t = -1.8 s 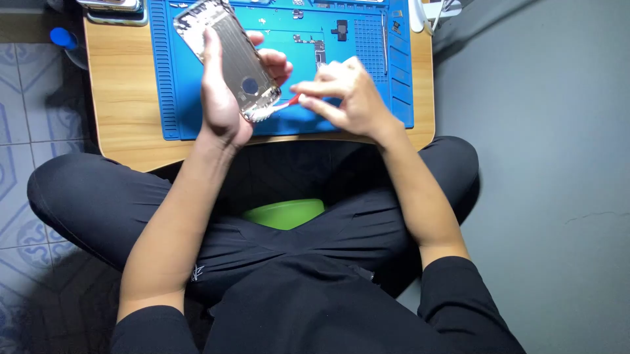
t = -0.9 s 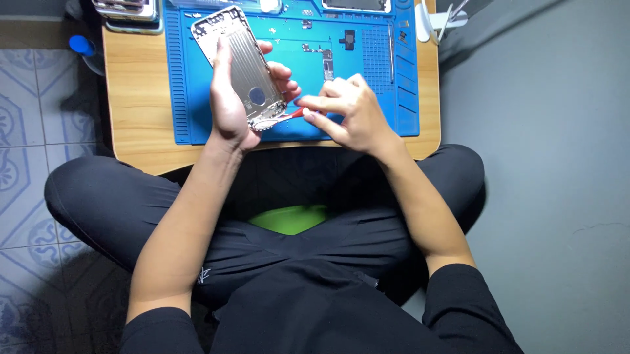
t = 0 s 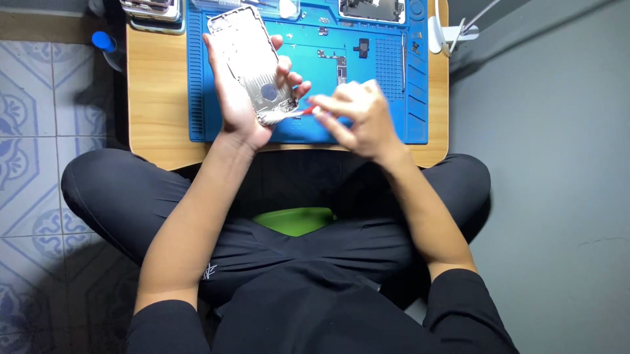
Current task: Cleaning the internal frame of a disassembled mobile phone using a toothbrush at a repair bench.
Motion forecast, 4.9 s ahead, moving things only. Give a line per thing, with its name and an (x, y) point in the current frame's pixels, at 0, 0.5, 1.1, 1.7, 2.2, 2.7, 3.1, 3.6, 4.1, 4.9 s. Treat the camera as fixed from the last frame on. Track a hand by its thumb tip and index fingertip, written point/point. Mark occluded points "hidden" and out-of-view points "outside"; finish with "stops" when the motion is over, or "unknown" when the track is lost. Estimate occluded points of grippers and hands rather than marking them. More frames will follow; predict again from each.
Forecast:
silver phone rear housing: (252, 65) (250, 67) (239, 66) (248, 68) (245, 68) (247, 69) (245, 70) (257, 72) (251, 72) (228, 73)
red and white toothbrush: (309, 111) (325, 92) (316, 99) (316, 109) (322, 103) (312, 118) (329, 99) (315, 116) (335, 95) (308, 119)
left hand: (201, 40)/(278, 41) (200, 44)/(271, 43) (192, 52)/(261, 40) (198, 52)/(271, 44) (191, 52)/(264, 46) (195, 48)/(272, 53) (195, 46)/(271, 56) (205, 46)/(280, 61) (200, 48)/(274, 57) (187, 56)/(240, 50)
right hand: (317, 114)/(310, 102) (333, 95)/(327, 82) (325, 106)/(316, 91) (326, 112)/(314, 99) (329, 106)/(320, 92) (318, 122)/(308, 112) (335, 101)/(325, 92) (321, 117)/(312, 106) (342, 96)/(334, 86) (315, 130)/(303, 116)

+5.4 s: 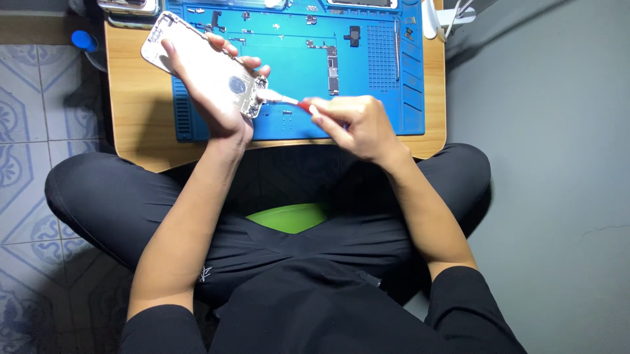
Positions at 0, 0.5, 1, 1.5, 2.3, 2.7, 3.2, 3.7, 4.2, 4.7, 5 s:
red and white toothbrush: (305, 105) (308, 98) (304, 103) (297, 115) (305, 97) (297, 119) (306, 96) (300, 106) (298, 116) (309, 97) (308, 92)
right hand: (314, 117)/(302, 104) (316, 107)/(308, 92) (311, 113)/(301, 102) (305, 125)/(295, 115) (311, 109)/(302, 97) (305, 128)/(293, 117) (312, 108)/(303, 93) (306, 118)/(296, 106) (305, 129)/(297, 118) (314, 110)/(308, 92) (312, 112)/(303, 96)

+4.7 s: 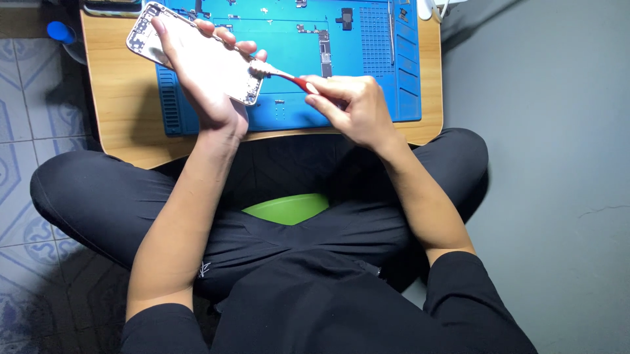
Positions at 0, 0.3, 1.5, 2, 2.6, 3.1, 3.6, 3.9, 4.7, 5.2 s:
red and white toothbrush: (301, 84) (301, 79) (297, 96) (292, 109) (294, 112) (301, 86) (300, 90) (302, 87) (294, 108) (303, 88)
left hand: (153, 29)/(209, 28) (150, 27)/(208, 22) (162, 35)/(218, 33) (157, 34)/(215, 31) (157, 43)/(214, 34) (159, 40)/(216, 32) stops
right hand: (307, 98)/(300, 79) (305, 100)/(296, 83) (303, 108)/(293, 98) (298, 123)/(290, 107) (302, 126)/(292, 109) (307, 101)/(298, 83) (304, 106)/(297, 96) (307, 103)/(299, 94) (302, 122)/(292, 106) (308, 103)/(301, 85)

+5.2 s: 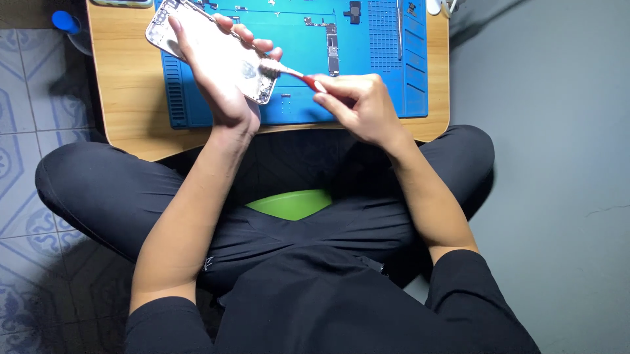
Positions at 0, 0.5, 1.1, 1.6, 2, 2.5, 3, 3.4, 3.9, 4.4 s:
red and white toothbrush: (310, 82) (300, 107) (299, 107) (303, 87) (294, 107) (303, 86) (304, 87) (305, 88) (303, 86) (297, 108)
left hand: (169, 28)/(226, 23) (173, 29)/(230, 25) (165, 30)/(226, 23) (164, 32)/(220, 23) (161, 32)/(220, 23) (157, 35)/(215, 22) (156, 36)/(210, 21) (159, 37)/(216, 23) stops
right hand: (315, 96)/(308, 79) (309, 120)/(299, 104) (307, 122)/(298, 106) (308, 105)/(300, 90) (301, 121)/(293, 105) (308, 102)/(299, 84) (308, 104)/(300, 86) (310, 105)/(302, 89) (309, 104)/(302, 95) (305, 124)/(296, 107)

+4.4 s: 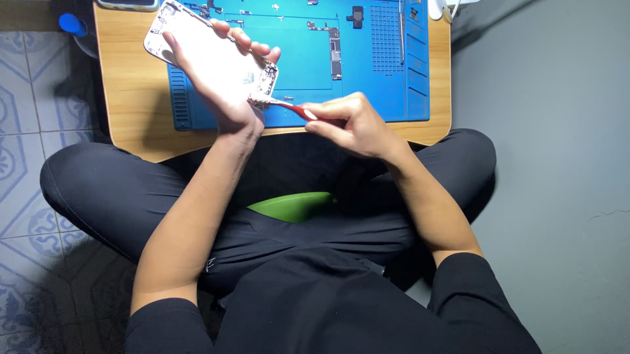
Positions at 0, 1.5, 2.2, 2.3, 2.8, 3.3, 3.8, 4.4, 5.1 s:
silver phone rear housing: (211, 54) (209, 51) (209, 52) (210, 52) (209, 51) (209, 53) (231, 51) (270, 67) (301, 96)
red and white toothbrush: (299, 111) (302, 107) (302, 105) (314, 78) (302, 106) (306, 91) (320, 80) (333, 78) (335, 65)
left hand: (166, 42)/(224, 28) (152, 45)/(216, 24) (154, 50)/(216, 25) (154, 47)/(219, 22) (153, 47)/(217, 23) (151, 52)/(215, 24) (183, 24)/(257, 23) (242, 21)/(300, 34) (313, 75)/(320, 43)
right hand: (307, 127)/(299, 111) (311, 124)/(304, 113) (310, 121)/(299, 103) (318, 94)/(313, 73) (309, 122)/(300, 104) (310, 109)/(304, 98) (324, 92)/(320, 70) (340, 87)/(333, 71) (348, 69)/(338, 49)

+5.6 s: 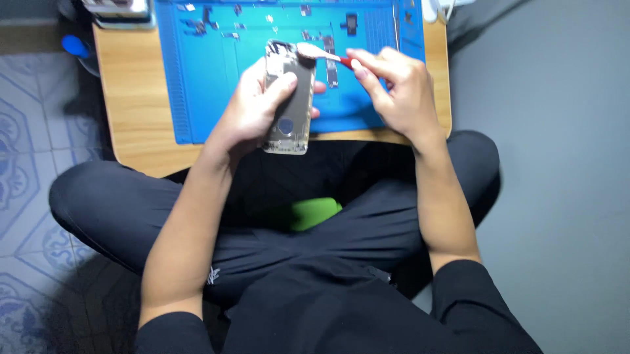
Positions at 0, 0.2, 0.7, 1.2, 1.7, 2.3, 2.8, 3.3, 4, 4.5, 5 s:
red and white toothbrush: (348, 62) (327, 73) (341, 67) (330, 71) (333, 66) (331, 65) (345, 59) (341, 64) (337, 65) (337, 62) (343, 63)
left hand: (297, 76)/(304, 66) (307, 83)/(316, 66) (299, 78)/(296, 46) (302, 81)/(300, 50) (303, 80)/(297, 49) (307, 75)/(307, 49) (289, 66)/(294, 57) (298, 71)/(303, 55) (298, 70)/(301, 57) (298, 70)/(304, 55) (292, 67)/(292, 66)
right hand: (357, 66)/(349, 50) (339, 77)/(330, 60) (351, 70)/(343, 57) (338, 75)/(328, 65) (341, 72)/(332, 61) (342, 70)/(335, 54) (355, 63)/(349, 49) (352, 69)/(345, 56) (347, 69)/(343, 57) (347, 68)/(343, 54) (355, 67)/(351, 51)

